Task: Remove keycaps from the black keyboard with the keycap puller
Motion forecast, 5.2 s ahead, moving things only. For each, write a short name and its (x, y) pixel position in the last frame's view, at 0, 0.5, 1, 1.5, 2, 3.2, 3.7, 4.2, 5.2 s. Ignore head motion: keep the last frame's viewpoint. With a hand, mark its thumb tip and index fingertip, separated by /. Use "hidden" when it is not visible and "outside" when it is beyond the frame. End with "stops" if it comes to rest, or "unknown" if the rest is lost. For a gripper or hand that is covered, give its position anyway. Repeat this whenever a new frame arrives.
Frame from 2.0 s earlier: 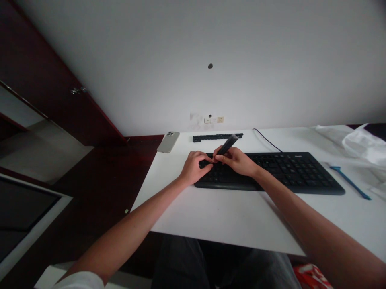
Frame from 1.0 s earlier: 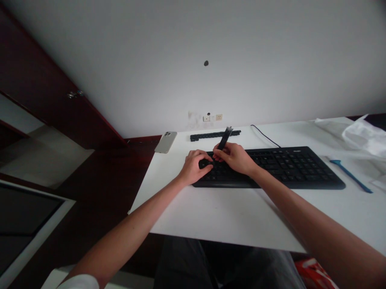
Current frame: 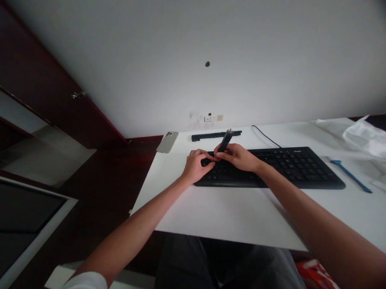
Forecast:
black keycap puller: (225, 141) (230, 137) (233, 135) (229, 138) (229, 138) (233, 141) (246, 134) (244, 137) (238, 138)
left hand: (213, 163)/(214, 160) (213, 162)/(214, 160) (219, 167)/(218, 161) (215, 166)/(219, 161) (215, 166)/(219, 162) (220, 163)/(219, 160) (222, 164)/(220, 161) (222, 162)/(221, 161) (225, 166)/(225, 162)
right hand: (216, 155)/(215, 156) (219, 147)/(220, 148) (222, 145)/(222, 147) (220, 149)/(221, 152) (220, 149)/(220, 151) (223, 155)/(221, 156) (234, 141)/(233, 143) (232, 147)/(230, 148) (227, 150)/(226, 151)

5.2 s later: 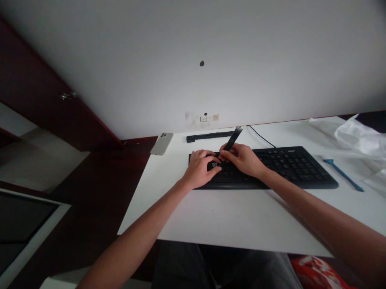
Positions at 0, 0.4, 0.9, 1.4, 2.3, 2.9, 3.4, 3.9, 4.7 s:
black keycap puller: (232, 140) (233, 140) (230, 144) (231, 145) (243, 137) (239, 139) stops
left hand: (220, 168)/(220, 164) (215, 166)/(220, 164) (216, 165)/(219, 160) (220, 165)/(220, 162) (235, 172)/(227, 163) (232, 170)/(228, 163) (228, 169)/(225, 163) (223, 167)/(223, 163) (226, 165)/(225, 162)
right hand: (221, 151)/(220, 153) (220, 151)/(221, 153) (220, 155)/(219, 156) (222, 158)/(219, 158) (230, 146)/(230, 147) (227, 150)/(227, 152) (226, 150)/(226, 152) (226, 152)/(226, 154) (228, 157)/(226, 159)

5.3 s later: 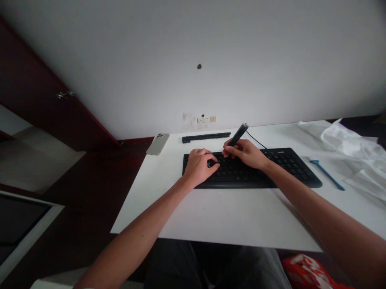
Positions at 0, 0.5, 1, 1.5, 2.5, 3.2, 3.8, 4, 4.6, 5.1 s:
black keycap puller: (237, 136) (235, 137) (233, 139) (230, 144) (243, 133) (237, 137) (235, 141) (239, 142) (244, 144) (249, 142)
left hand: (219, 164)/(217, 162) (227, 169)/(222, 162) (227, 169)/(223, 163) (224, 166)/(220, 160) (231, 169)/(227, 161) (232, 169)/(228, 163) (223, 161)/(222, 161) (224, 161)/(223, 161) (230, 164)/(229, 161) (230, 164)/(229, 160)
right hand: (225, 148)/(224, 150) (224, 148)/(225, 150) (223, 151)/(223, 153) (223, 159)/(220, 159) (231, 144)/(231, 146) (227, 151)/(226, 153) (227, 155)/(226, 156) (229, 158)/(227, 158) (233, 159)/(229, 158) (236, 154)/(233, 155)

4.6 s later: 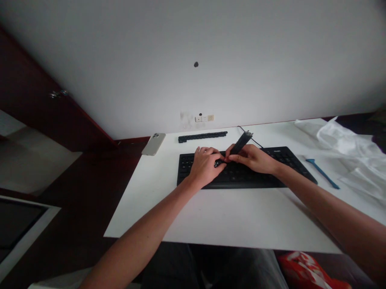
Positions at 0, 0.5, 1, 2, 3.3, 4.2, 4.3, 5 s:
black keycap puller: (240, 144) (245, 142) (248, 136) (242, 140) (251, 134) (249, 137) (248, 138) (255, 141)
left hand: (226, 164)/(225, 161) (227, 164)/(225, 160) (233, 168)/(229, 162) (228, 163)/(228, 161) (243, 172)/(236, 162) (244, 174)/(235, 163) (243, 173)/(235, 162) (237, 163)/(236, 161)
right hand: (229, 159)/(225, 158) (232, 154)/(230, 154) (234, 149)/(234, 150) (231, 154)/(230, 155) (239, 146)/(239, 148) (236, 150)/(235, 153) (237, 152)/(235, 153) (245, 157)/(239, 156)

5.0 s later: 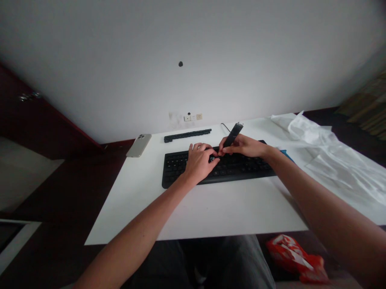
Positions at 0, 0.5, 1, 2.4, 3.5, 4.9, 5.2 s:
black keycap puller: (232, 136) (234, 128) (230, 131) (235, 135) (249, 128) (238, 138) (243, 136)
left hand: (219, 159)/(217, 156) (226, 163)/(220, 155) (228, 164)/(222, 157) (225, 160)/(222, 156) (227, 158)/(223, 158) (231, 159)/(227, 154) (230, 158)/(228, 154)
right hand: (223, 152)/(219, 152) (223, 142)/(224, 144) (221, 146)/(221, 148) (228, 153)/(224, 152) (233, 138)/(232, 140) (228, 154)/(227, 153) (233, 152)/(230, 152)

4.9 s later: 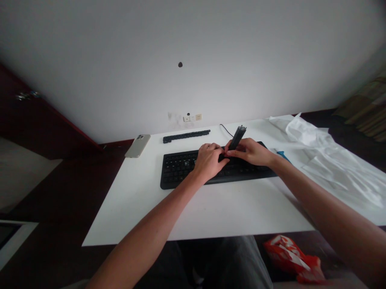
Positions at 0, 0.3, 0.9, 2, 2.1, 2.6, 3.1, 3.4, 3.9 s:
black keycap puller: (236, 139) (242, 138) (254, 128) (247, 131) (246, 132) (244, 132) (252, 136) (248, 136) (237, 134)
left hand: (229, 160)/(225, 155) (229, 159)/(226, 156) (230, 157)/(228, 154) (238, 164)/(231, 155) (241, 166)/(231, 156) (248, 182)/(233, 156) (249, 178)/(233, 154) (249, 179)/(232, 155) (245, 176)/(232, 157)
right hand: (227, 155)/(226, 154) (231, 153)/(229, 153) (236, 141)/(237, 143) (233, 145)/(236, 146) (233, 145)/(236, 146) (232, 145)/(235, 146) (235, 146)/(237, 146) (234, 147)/(236, 148) (231, 147)/(236, 151)

